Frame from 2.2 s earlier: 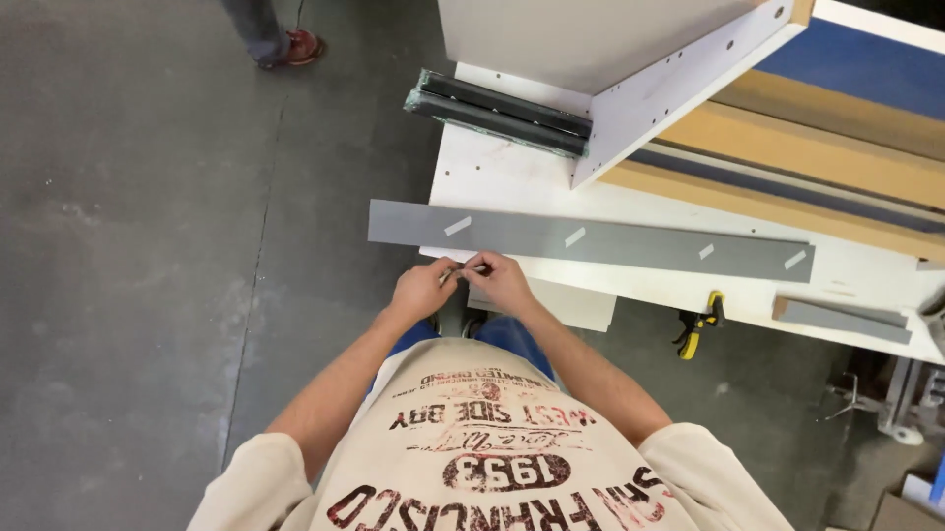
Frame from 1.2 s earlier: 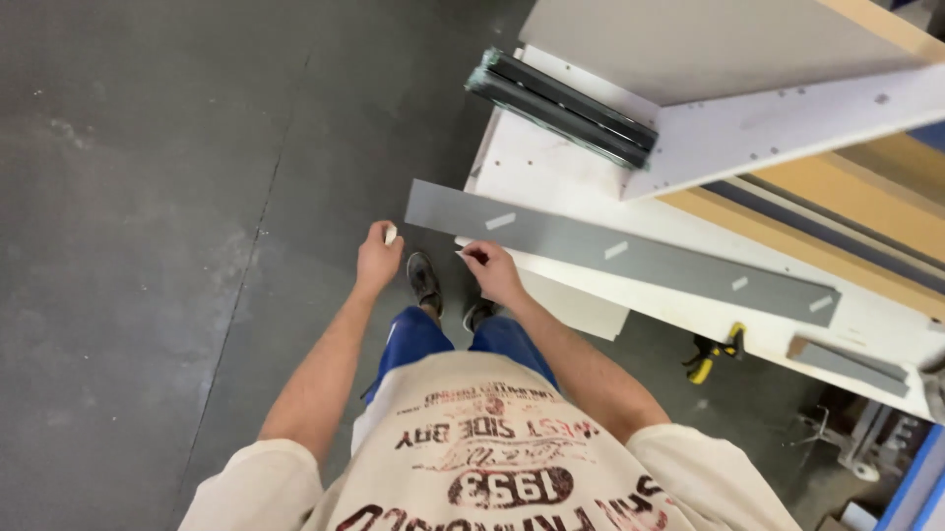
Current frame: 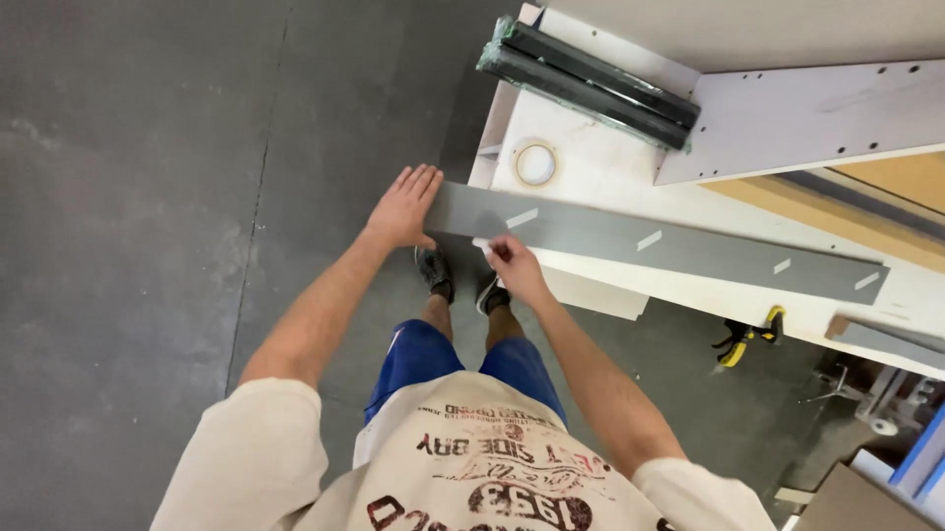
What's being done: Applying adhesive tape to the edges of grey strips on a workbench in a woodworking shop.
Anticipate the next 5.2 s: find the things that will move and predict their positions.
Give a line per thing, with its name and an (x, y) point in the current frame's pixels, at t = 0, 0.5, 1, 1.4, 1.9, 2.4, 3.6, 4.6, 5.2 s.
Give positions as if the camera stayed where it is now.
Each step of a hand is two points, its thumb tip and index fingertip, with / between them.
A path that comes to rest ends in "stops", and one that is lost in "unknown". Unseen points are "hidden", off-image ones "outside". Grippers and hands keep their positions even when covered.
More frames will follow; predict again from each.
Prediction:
long grey taped strip: (647, 246) (647, 246) (647, 246) (647, 246) (647, 246) (647, 246) (647, 246) (623, 226) (630, 233)
small piece of masking tape: (486, 249) (445, 199) stops
left hand: (430, 250)/(440, 173) (422, 234)/(438, 176) (422, 232)/(437, 177) (425, 234)/(440, 177) (425, 233)/(440, 177) (426, 235)/(440, 178) (422, 233)/(437, 176) (561, 280)/(582, 235) (637, 262)/(657, 213)
right hand: (488, 257)/(490, 246) (445, 201)/(460, 192) (441, 194)/(458, 193) (450, 214)/(476, 212) (443, 192)/(472, 195) (433, 251)/(443, 204) (448, 261)/(446, 208) (627, 341)/(631, 334) (728, 360)/(725, 350)

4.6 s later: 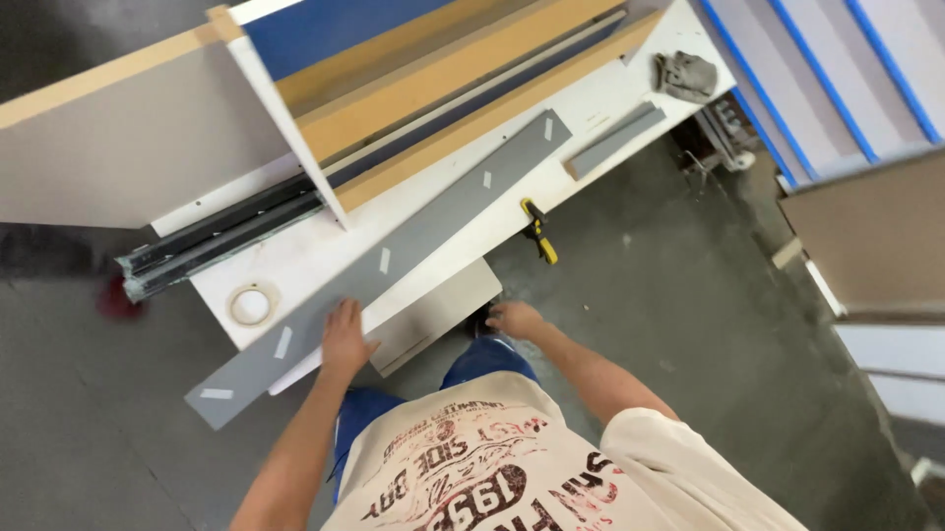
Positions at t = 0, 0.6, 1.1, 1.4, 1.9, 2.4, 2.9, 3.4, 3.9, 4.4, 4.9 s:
long grey taped strip: (384, 265) (413, 246) (482, 251) (540, 277) (495, 318) (419, 262) (407, 260) (408, 270) (408, 268) (408, 269) (416, 251)
left hand: (380, 343)/(357, 303) (427, 271)/(402, 231) (463, 288)/(447, 262) (479, 302)/(489, 310) (464, 311)/(445, 319) (417, 306)/(392, 262) (405, 307)/(382, 270) (405, 313)/(382, 272) (400, 320)/(376, 275) (402, 314)/(375, 274) (509, 288)/(479, 245)
right hand: (487, 321)/(491, 310) (549, 260)/(546, 254) (536, 271)/(530, 252) (558, 271)/(530, 251) (517, 313)/(485, 271) (473, 257)/(437, 222) (458, 256)/(424, 225) (447, 260)/(421, 216) (509, 193)/(492, 155) (612, 123)/(613, 127) (513, 209)/(482, 230)

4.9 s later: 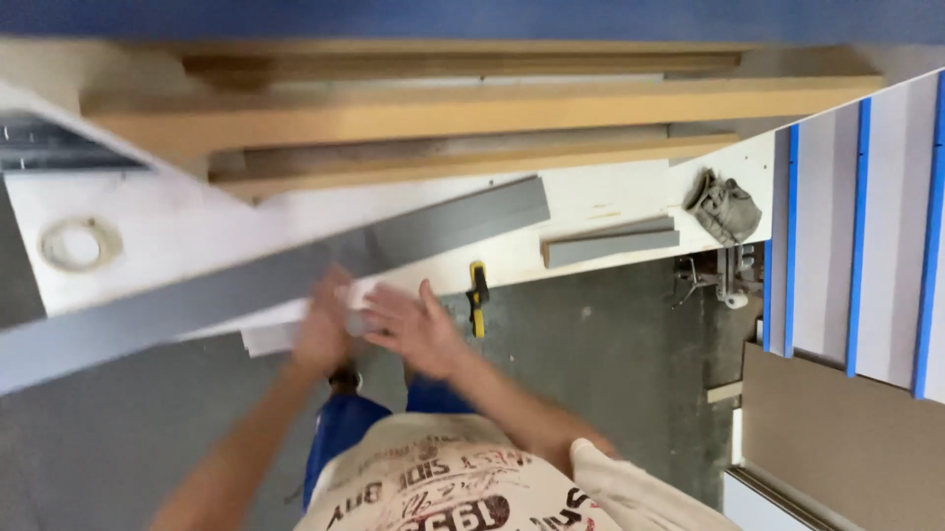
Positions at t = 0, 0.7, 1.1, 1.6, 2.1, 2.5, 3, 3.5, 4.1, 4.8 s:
long grey taped strip: (273, 280) (305, 273) (352, 437) outside (301, 431) (306, 388) (403, 359) (407, 431) (237, 511) outside
crumpled grey rag: (723, 207) (723, 207) (723, 207) (723, 207) (723, 207) (723, 207) (719, 196) (621, 176) (331, 220) (133, 443)
left hand: (390, 352)/(373, 295) (305, 310)/(309, 241) (286, 438)/(335, 431) outside (260, 481)/(261, 386) (270, 449)/(262, 359) (383, 418)/(364, 340) (405, 481)/(373, 407) outside/(197, 496) outside
right hand: (426, 281)/(377, 287) (463, 322)/(462, 328) (476, 368)/(472, 353) (622, 421)/(726, 356) (468, 397)/(470, 417) (603, 309)/(601, 303) (702, 222)/(730, 197) (606, 213)/(613, 189) (335, 253)/(336, 213) (171, 419)/(169, 411)

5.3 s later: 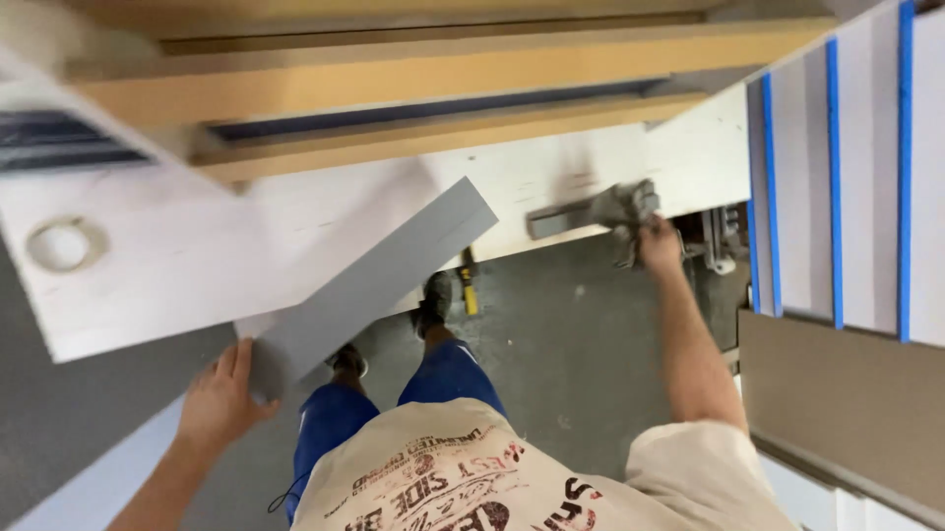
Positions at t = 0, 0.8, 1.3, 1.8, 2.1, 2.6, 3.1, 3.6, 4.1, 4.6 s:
long grey taped strip: (281, 351) (315, 259) (315, 260) (318, 256) (317, 259) (287, 272) (292, 257) stops
crumpled grey rag: (628, 211) (711, 184) stops
left hand: (277, 405)/(247, 340) (322, 287)/(318, 227) (326, 290)/(315, 231) (333, 285)/(322, 228) (330, 287)/(319, 230) (339, 285)/(335, 228) (386, 241)/(351, 207) (179, 316)/(136, 294) outside (197, 317)/(176, 269)
right hand: (644, 228)/(651, 215) (463, 242)/(451, 223) (417, 211)/(421, 161) (527, 168)/(537, 147) (453, 209)/(455, 157) (440, 188)/(433, 168) (389, 196)/(405, 156) (390, 190)/(406, 151) (395, 188)/(407, 148) (420, 242)/(403, 185)

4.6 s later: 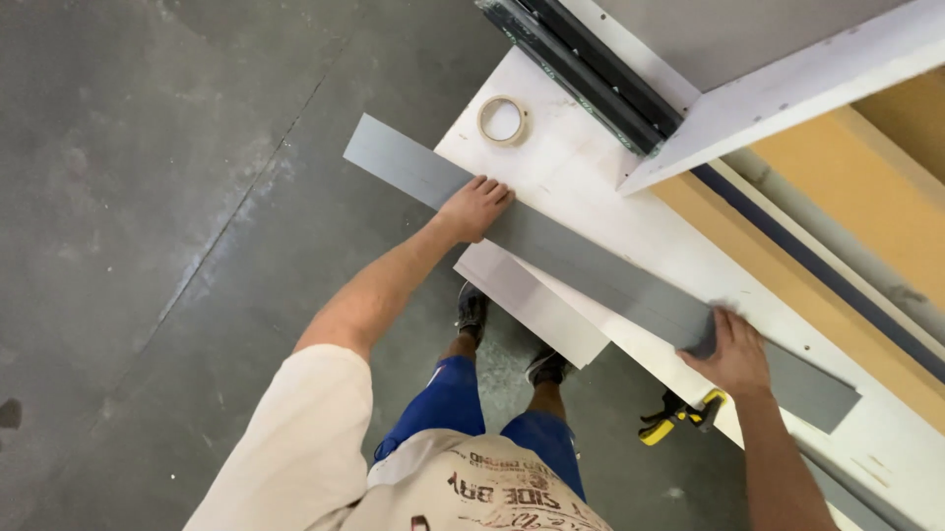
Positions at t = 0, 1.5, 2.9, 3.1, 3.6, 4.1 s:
roll of masking tape: (503, 119) (639, 460) outside (895, 496) (829, 360) (818, 351)
small piece of masking tape: hidden hidden (849, 503) (816, 460) (794, 386) (807, 387)
left hand: (486, 231)/(515, 193) (612, 426)/(624, 397) (853, 509)/(854, 467) (825, 458)/(824, 424) (753, 396)/(799, 350) (752, 381)/(791, 352)
right hand: (679, 356)/(717, 306) (641, 441)/(646, 445) (843, 511)/(844, 495) (826, 461)/(821, 465) (805, 387)/(803, 383) (804, 388)/(808, 387)

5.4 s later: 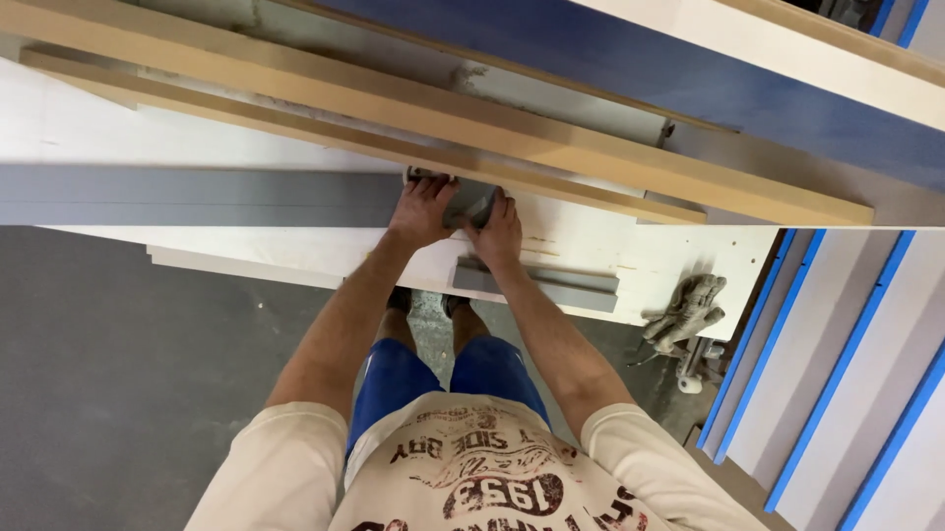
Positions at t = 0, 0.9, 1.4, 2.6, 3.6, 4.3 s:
roll of masking tape: (430, 177) (411, 241) (336, 311) (243, 178) (283, 166) (281, 166)
small piece of masking tape: hidden hidden hidden (328, 258) (325, 206) (327, 202)
left hand: (449, 226)/(457, 182) (431, 262)/(440, 230) (345, 317)/(344, 289) (277, 245)/(275, 182) (314, 227)/(314, 178) (311, 226)/(310, 176)
right hand: (461, 215)/(500, 185) (435, 249)/(442, 225) (352, 302)/(356, 296) (334, 254)/(328, 240) (328, 213)/(343, 177) (323, 206)/(353, 179)

